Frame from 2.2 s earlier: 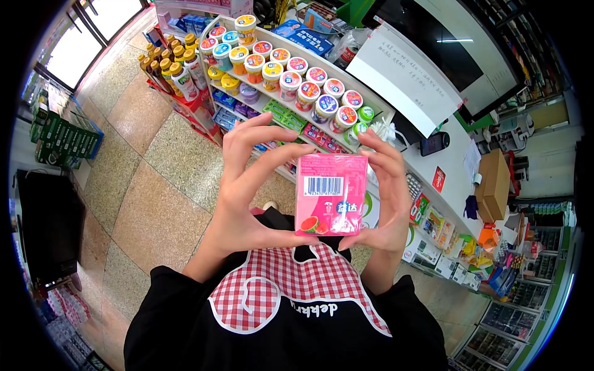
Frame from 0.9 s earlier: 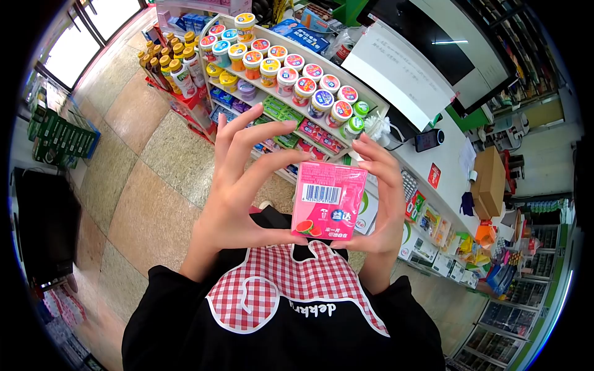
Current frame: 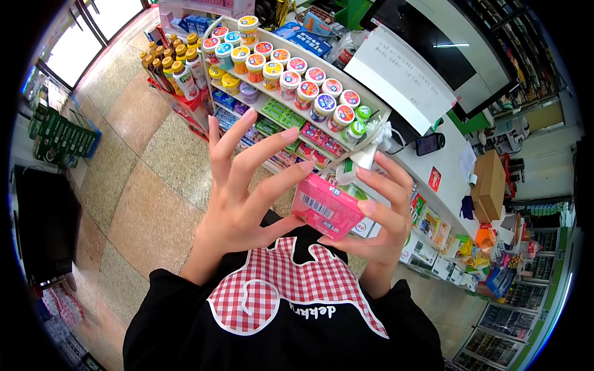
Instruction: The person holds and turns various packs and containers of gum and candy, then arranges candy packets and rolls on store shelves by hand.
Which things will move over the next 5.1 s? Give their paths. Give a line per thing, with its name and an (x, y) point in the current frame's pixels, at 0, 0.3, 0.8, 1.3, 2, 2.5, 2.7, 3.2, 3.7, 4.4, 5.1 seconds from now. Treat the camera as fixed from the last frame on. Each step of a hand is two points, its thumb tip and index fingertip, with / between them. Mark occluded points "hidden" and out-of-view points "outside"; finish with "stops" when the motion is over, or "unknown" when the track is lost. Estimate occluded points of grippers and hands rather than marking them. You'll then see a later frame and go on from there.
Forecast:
pink watermelon gum box: (328, 206) (327, 202) (319, 195) (305, 196) (304, 184) (304, 184) (304, 184) (292, 190) (292, 190) (295, 177) (311, 157)
left hand: (305, 213)/(313, 166) (306, 221)/(334, 182) (309, 222)/(330, 164) (304, 251)/(305, 146) (301, 243)/(302, 138) (295, 210)/(294, 146) (293, 210)/(293, 147) (279, 215)/(288, 161) (284, 207)/(295, 169) (288, 193)/(292, 157) (272, 208)/(267, 175)
right hand: (320, 236)/(350, 204) (316, 237)/(350, 180) (310, 241)/(337, 165) (302, 232)/(327, 145) (301, 218)/(322, 145) (316, 210)/(331, 155) (316, 211)/(330, 155) (304, 214)/(314, 166) (298, 212)/(309, 171) (303, 193)/(302, 195) (314, 164)/(312, 170)

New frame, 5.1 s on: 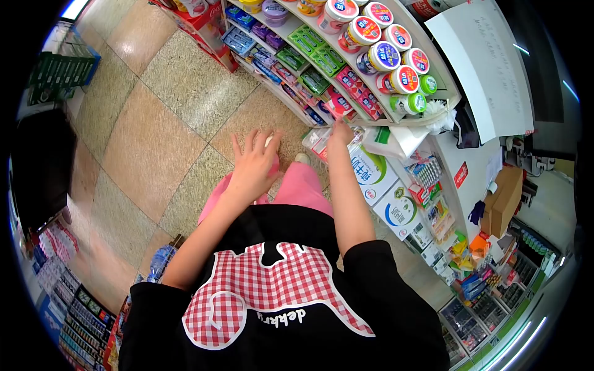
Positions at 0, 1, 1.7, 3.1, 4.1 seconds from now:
left hand: (277, 173)/(279, 131) (265, 172)/(261, 135) (267, 169)/(263, 134) (256, 169)/(244, 137) (260, 154)/(248, 124)
right hand: (338, 114)/(334, 120) (335, 109)/(336, 110) (320, 101)/(330, 97) (310, 92)/(317, 92) (307, 95)/(315, 99)

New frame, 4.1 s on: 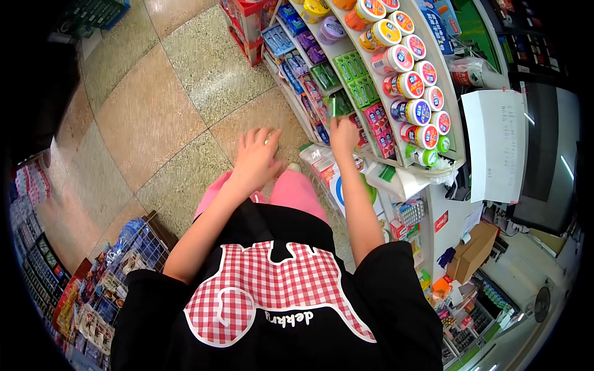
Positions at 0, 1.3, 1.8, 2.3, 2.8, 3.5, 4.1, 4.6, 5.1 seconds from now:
dark green Doublemint tin: (333, 108) (323, 165) (327, 164) (317, 153) (317, 161) (323, 164) (346, 180) (345, 198) (334, 244)
left hand: (282, 163)/(279, 131) (309, 159)/(310, 156) (338, 200)/(315, 181) (324, 180)/(303, 169) (329, 195)/(303, 186) (326, 188)/(307, 179) (338, 226)/(340, 166) (332, 254)/(345, 206) (340, 306)/(356, 298)
right hand: (332, 118)/(339, 123) (392, 225)/(386, 204) (367, 228)/(384, 235) (351, 211)/(367, 204) (346, 214)/(355, 204) (333, 219)/(368, 198) (353, 236)/(392, 218) (357, 247)/(387, 218) (323, 245)/(332, 216)

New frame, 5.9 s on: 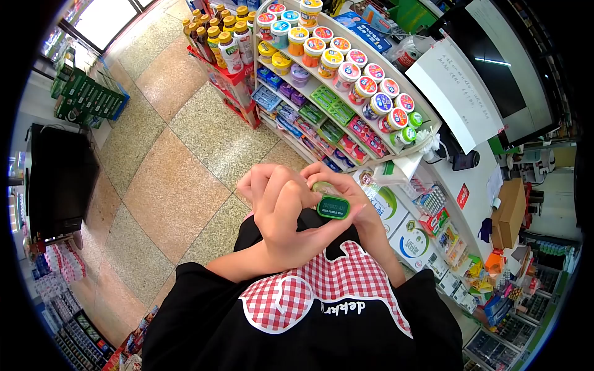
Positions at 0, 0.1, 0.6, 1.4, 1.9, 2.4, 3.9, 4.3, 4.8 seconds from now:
dark green Doublemint tin: (331, 202) (332, 202) (330, 169) (323, 165) (310, 164) (326, 141) (324, 134) stops
left hand: (353, 206)/(313, 205) (353, 207)/(314, 206) (327, 187)/(302, 161) (305, 176)/(302, 149) (296, 171)/(298, 151) (290, 172)/(286, 148) (279, 186)/(272, 169) (277, 186)/(270, 170) (271, 185)/(264, 170)
right hand: (333, 201)/(301, 186) (333, 202)/(301, 187) (346, 182)/(334, 159) (340, 184)/(346, 158) (317, 177)/(320, 159) (325, 150)/(333, 141) (327, 141)/(328, 132) (313, 146)/(318, 133) (309, 142)/(315, 131)

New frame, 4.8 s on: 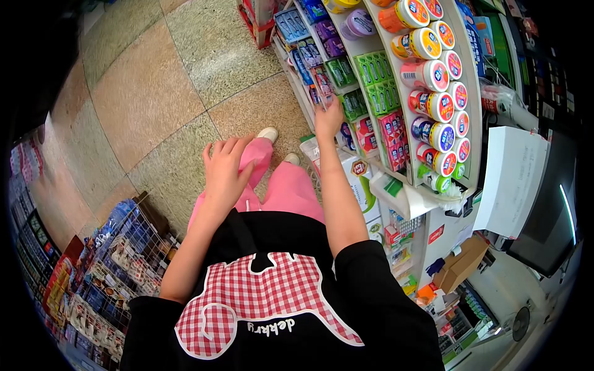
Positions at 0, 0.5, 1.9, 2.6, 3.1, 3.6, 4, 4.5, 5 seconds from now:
light green Doublemint tin: (334, 74) (334, 74) (334, 74) (334, 74) (334, 74) (322, 70) (320, 67) (328, 70) (324, 66)
small pink candy pack: (325, 96) hidden (317, 82) (322, 95) (325, 89) (311, 72) (308, 71) (314, 80) (317, 82)
left hand: (252, 161)/(251, 137) (240, 159)/(235, 135) (242, 157)/(236, 134) (308, 100)/(303, 95) (330, 81)/(325, 81) (315, 84)/(315, 82) (315, 86)/(316, 83) (319, 85)/(316, 82) (320, 84)/(317, 82)
right hand: (320, 105)/(334, 95) (330, 80)/(339, 86) (311, 78)/(329, 75) (319, 102)/(331, 91) (323, 105)/(333, 94) (320, 76)/(329, 70) (316, 73)/(326, 66) (326, 76)/(338, 75) (336, 76)/(336, 86)

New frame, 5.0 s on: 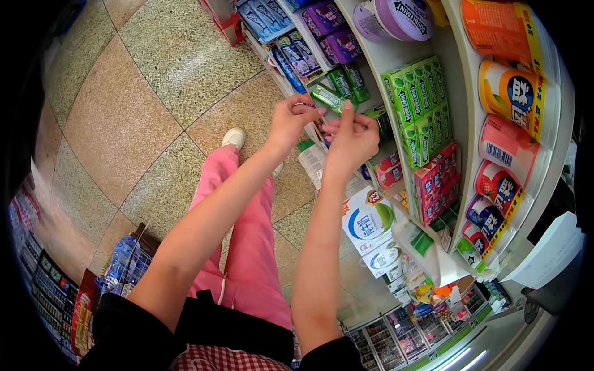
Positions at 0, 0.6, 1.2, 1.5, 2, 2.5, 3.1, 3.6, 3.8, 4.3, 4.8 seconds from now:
small pink candy pack: (318, 122) (318, 123) (319, 123) (320, 123) (319, 122) (317, 123) (327, 120) (337, 126) stops
left hand: (321, 111)/(315, 105) (322, 106)/(315, 106) (322, 106)/(318, 103) (322, 104)/(320, 102) (320, 104)/(319, 100) (321, 103)/(319, 100) (326, 101)/(326, 93) (338, 103)/(335, 93) (331, 110)/(326, 99) (274, 134)/(276, 125) (248, 128)/(254, 120)
right hand: (347, 102)/(347, 115) (327, 120)/(357, 113) (338, 95)/(363, 79) (335, 104)/(368, 89) (323, 106)/(349, 100) (321, 118)/(352, 112) (322, 117)/(332, 107) (317, 125)/(345, 112) (315, 133)/(346, 118) (269, 148)/(283, 134) (243, 143)/(252, 134)

